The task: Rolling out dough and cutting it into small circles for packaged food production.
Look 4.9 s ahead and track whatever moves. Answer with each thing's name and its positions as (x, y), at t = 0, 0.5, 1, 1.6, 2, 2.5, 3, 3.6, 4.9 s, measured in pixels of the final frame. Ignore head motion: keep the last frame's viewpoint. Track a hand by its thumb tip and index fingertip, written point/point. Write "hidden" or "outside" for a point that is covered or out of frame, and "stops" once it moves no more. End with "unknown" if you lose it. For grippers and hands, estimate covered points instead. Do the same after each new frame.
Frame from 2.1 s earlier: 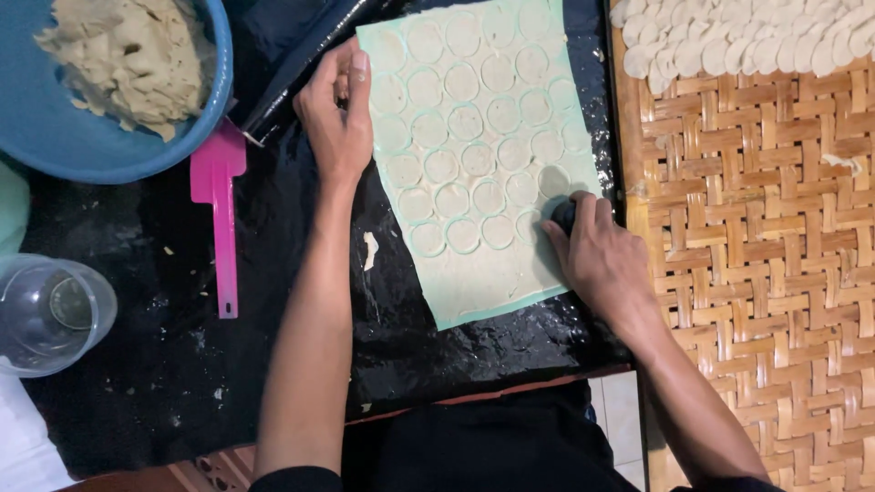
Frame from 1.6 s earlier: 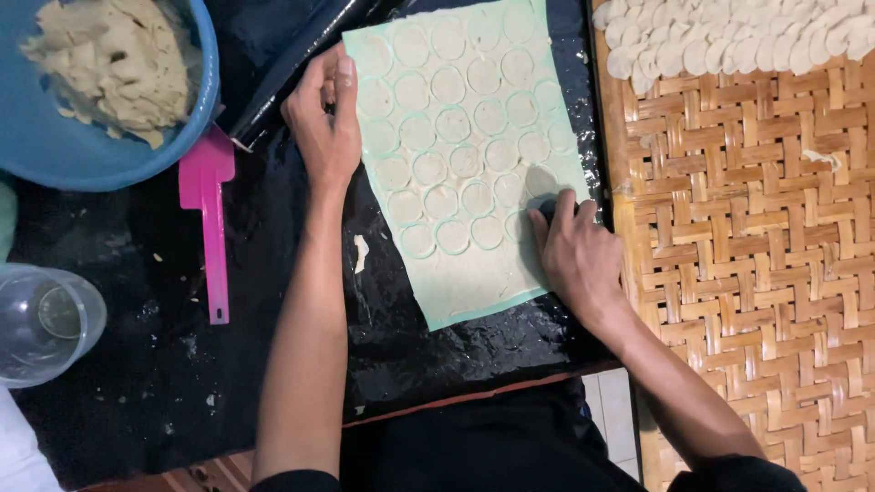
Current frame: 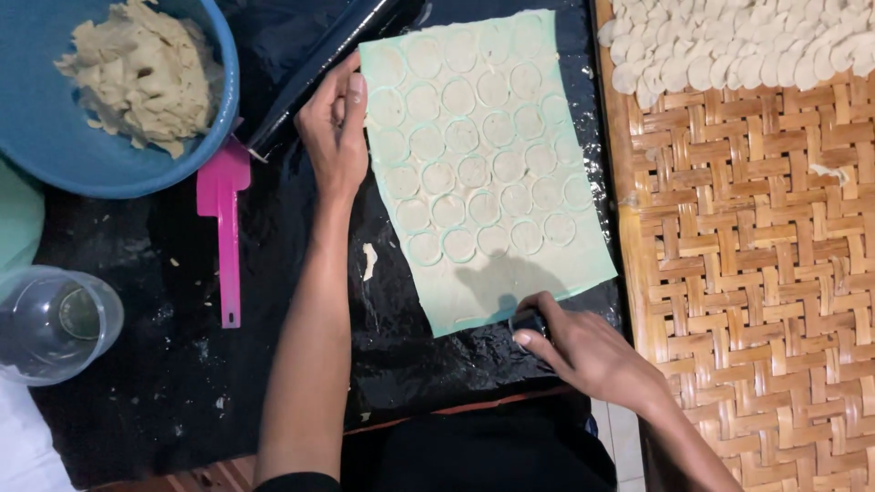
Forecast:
small black round cutter: (528, 324) (465, 259) (416, 240) (437, 237) (431, 270) (427, 277) (460, 246) (452, 244) (486, 257)
green mat with rolled dough: (481, 171) (464, 134) (456, 135) (460, 134) (458, 134) (458, 134) (462, 138) (462, 141) (469, 143)
left hand: (359, 80)/(359, 60) (351, 85)/(337, 65) stops
right hand: (519, 336)/(531, 311) (447, 271)/(476, 238) (397, 249)/(435, 231) (421, 245)/(449, 220) (415, 286)/(447, 257) (417, 294)/(435, 256) (446, 260)/(473, 226) (438, 262)/(459, 231) (469, 268)/(502, 244)

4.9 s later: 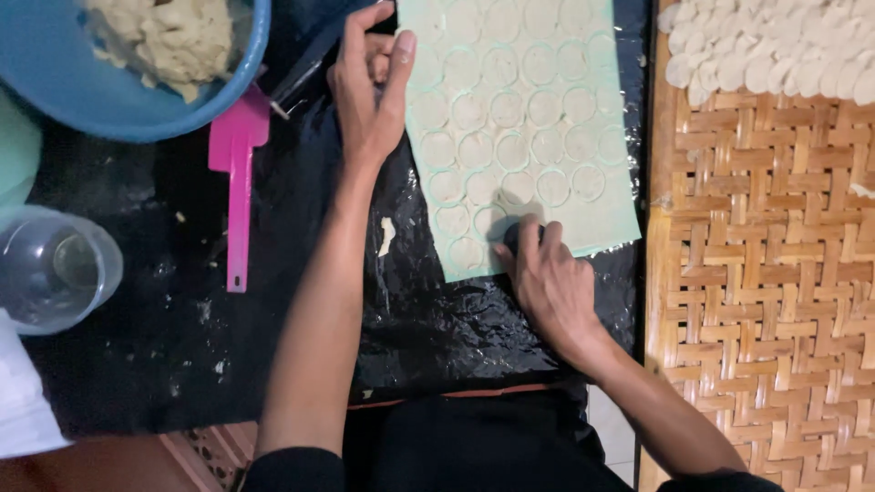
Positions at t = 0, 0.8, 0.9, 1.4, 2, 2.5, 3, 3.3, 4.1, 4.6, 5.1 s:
small black round cutter: (517, 236) (549, 217) (546, 217) (540, 213) (577, 215) (569, 215) (633, 195) (611, 193) (595, 184) (623, 139) outside
green mat with rolled dough: (517, 112) (514, 115) (513, 116) (513, 115) (514, 116) (511, 119) (510, 113) (512, 114) (516, 106) (525, 116) (519, 153)
left hand: (408, 38)/(390, 13) (407, 40)/(392, 16) (409, 40)/(390, 15) (403, 39)/(384, 10) (403, 38)/(386, 10) (403, 36)/(386, 8) (400, 33)/(384, 5) (403, 36)/(387, 4) (402, 30)/(385, 1) (349, 38)/(355, 12) (401, 111)/(372, 75)
right hand: (498, 247)/(534, 225) (535, 231)/(564, 200) (530, 229)/(561, 203) (527, 218)/(565, 202) (567, 227)/(599, 201) (561, 226)/(592, 204) (627, 199)/(664, 186) (606, 202)/(645, 177) (591, 192)/(633, 195) (644, 169)/(677, 181) (607, 45)/outside

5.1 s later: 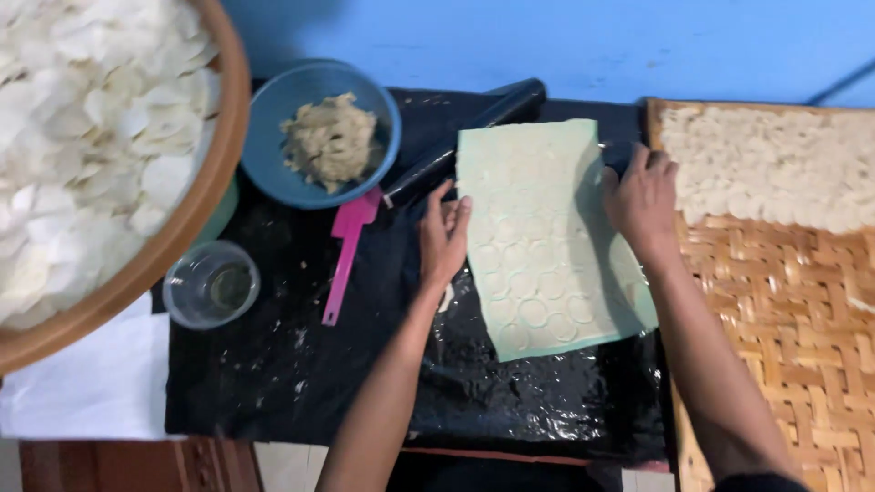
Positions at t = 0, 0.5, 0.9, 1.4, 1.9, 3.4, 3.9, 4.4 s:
small black round cutter: (618, 156) (622, 177) stops
pink spatula: (349, 246) (347, 245) (352, 229) (365, 273) (517, 244) (528, 240) (561, 246) (697, 266)
small dough circle: (477, 193) (477, 193) (477, 193) (477, 193) (477, 193) (479, 195) (517, 193) (679, 206)
left hand: (467, 203)/(451, 185) (458, 208)/(443, 187) (457, 205)/(440, 182) (453, 206)/(445, 187) (441, 198)/(468, 185) (445, 195)/(469, 183) stops
right hand: (601, 176)/(633, 148) (335, 304)/(323, 286) (348, 262)/(358, 239) (368, 301)/(378, 261) (536, 276)/(528, 262) (536, 260)/(542, 244) (572, 274)/(572, 256) (701, 289)/(716, 281)

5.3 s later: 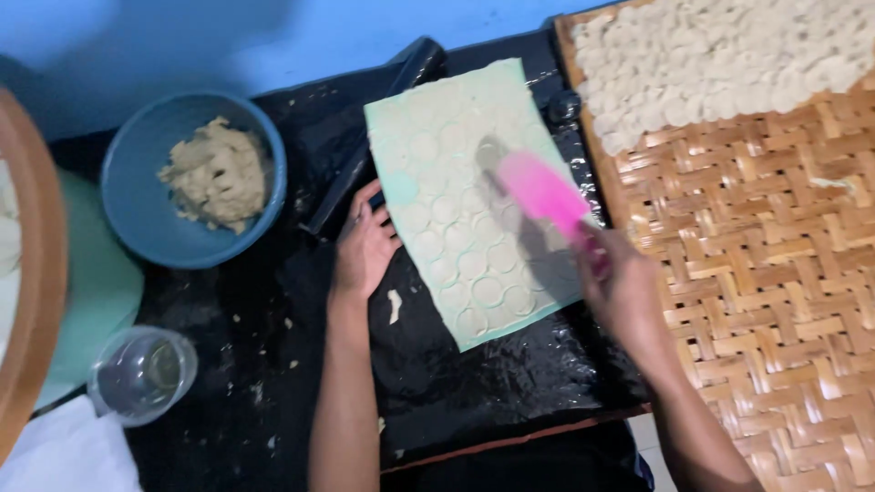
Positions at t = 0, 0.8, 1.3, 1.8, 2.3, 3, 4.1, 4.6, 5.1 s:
pink spatula: (566, 215) (491, 234) (489, 223) (482, 236) (485, 232) (473, 236) (674, 191) (701, 179) (523, 227)
small dough circle: (410, 219) (410, 219) (410, 219) (415, 219) (412, 220) (408, 217) (630, 138) hidden hidden
right hand: (590, 243)/(594, 219) (513, 267)/(508, 241) (508, 257)/(506, 231) (501, 260)/(501, 238) (500, 258)/(504, 240) (492, 257)/(493, 247) (680, 216)/(694, 203) (689, 222)/(707, 198) (540, 259)/(542, 235)

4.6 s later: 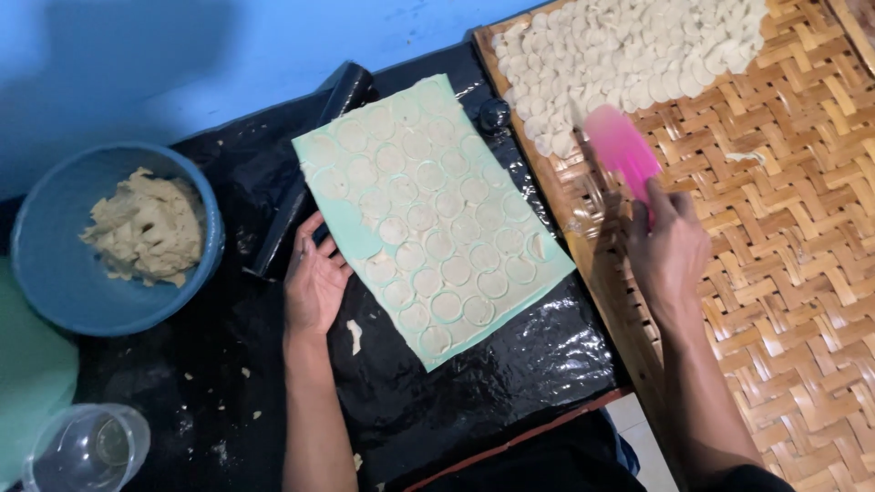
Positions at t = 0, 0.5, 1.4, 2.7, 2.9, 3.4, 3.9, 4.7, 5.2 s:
pink spatula: (637, 167) (477, 234) (466, 243) (647, 167) (547, 197) (480, 212) (473, 216) (548, 196) (633, 176)
small dough circle: hidden hidden hidden hidden hidden (411, 192) (414, 193) (495, 148) (600, 126)
left hand: (303, 238)/(325, 207) (319, 234)/(338, 206) (316, 232)/(334, 205) (335, 238)/(339, 209) (336, 221)/(341, 193) (332, 214)/(347, 186) (333, 216)/(347, 186) (344, 221)/(345, 187) (349, 217)/(353, 189)
right hand: (632, 208)/(645, 184) (497, 263)/(497, 239) (484, 264)/(487, 246) (642, 205)/(656, 183) (567, 230)/(570, 207) (499, 242)/(497, 218) (489, 237)/(486, 216) (557, 230)/(558, 215) (637, 200)/(647, 190)

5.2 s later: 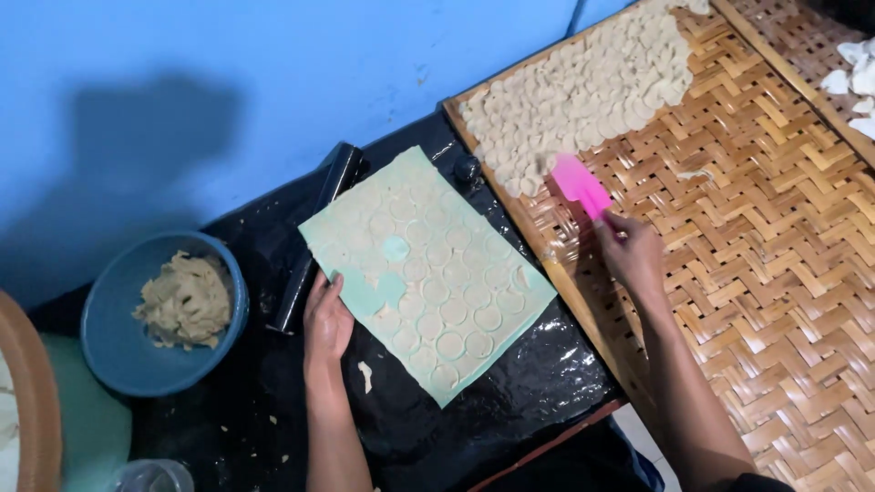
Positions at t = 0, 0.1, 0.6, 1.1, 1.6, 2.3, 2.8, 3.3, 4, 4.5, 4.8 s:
pink spatula: (592, 200) (596, 200) (582, 197) (594, 193) (606, 205) (490, 243) (484, 246) (478, 251) (606, 182) (625, 181) (508, 224)
green mat with rolled dough: (425, 271) (424, 272) (401, 270) (412, 270) (468, 250) (474, 248) (475, 252) (469, 249) (471, 256) (472, 252) (462, 250)
small dough circle: hidden hidden hidden (457, 221) (457, 221) (457, 221) (440, 232) (420, 233) (570, 145) hidden hidden
left hand: (338, 277)/(340, 251) (338, 275)/(341, 250) (302, 284)/(312, 263) (310, 279)/(319, 254) (368, 230)/(391, 214) (376, 228)/(388, 213) (377, 229)/(393, 212) (372, 228)/(388, 210) (374, 227)/(390, 208) (373, 228)/(390, 209) (367, 230)/(384, 211)
right hand: (600, 221)/(608, 210) (599, 222)/(609, 213) (585, 225)/(594, 210) (597, 216)/(604, 204) (611, 240)/(618, 219) (509, 276)/(504, 251) (503, 272)/(500, 252) (505, 280)/(498, 266) (615, 209)/(622, 198) (624, 215)/(634, 197) (524, 258)/(523, 235)

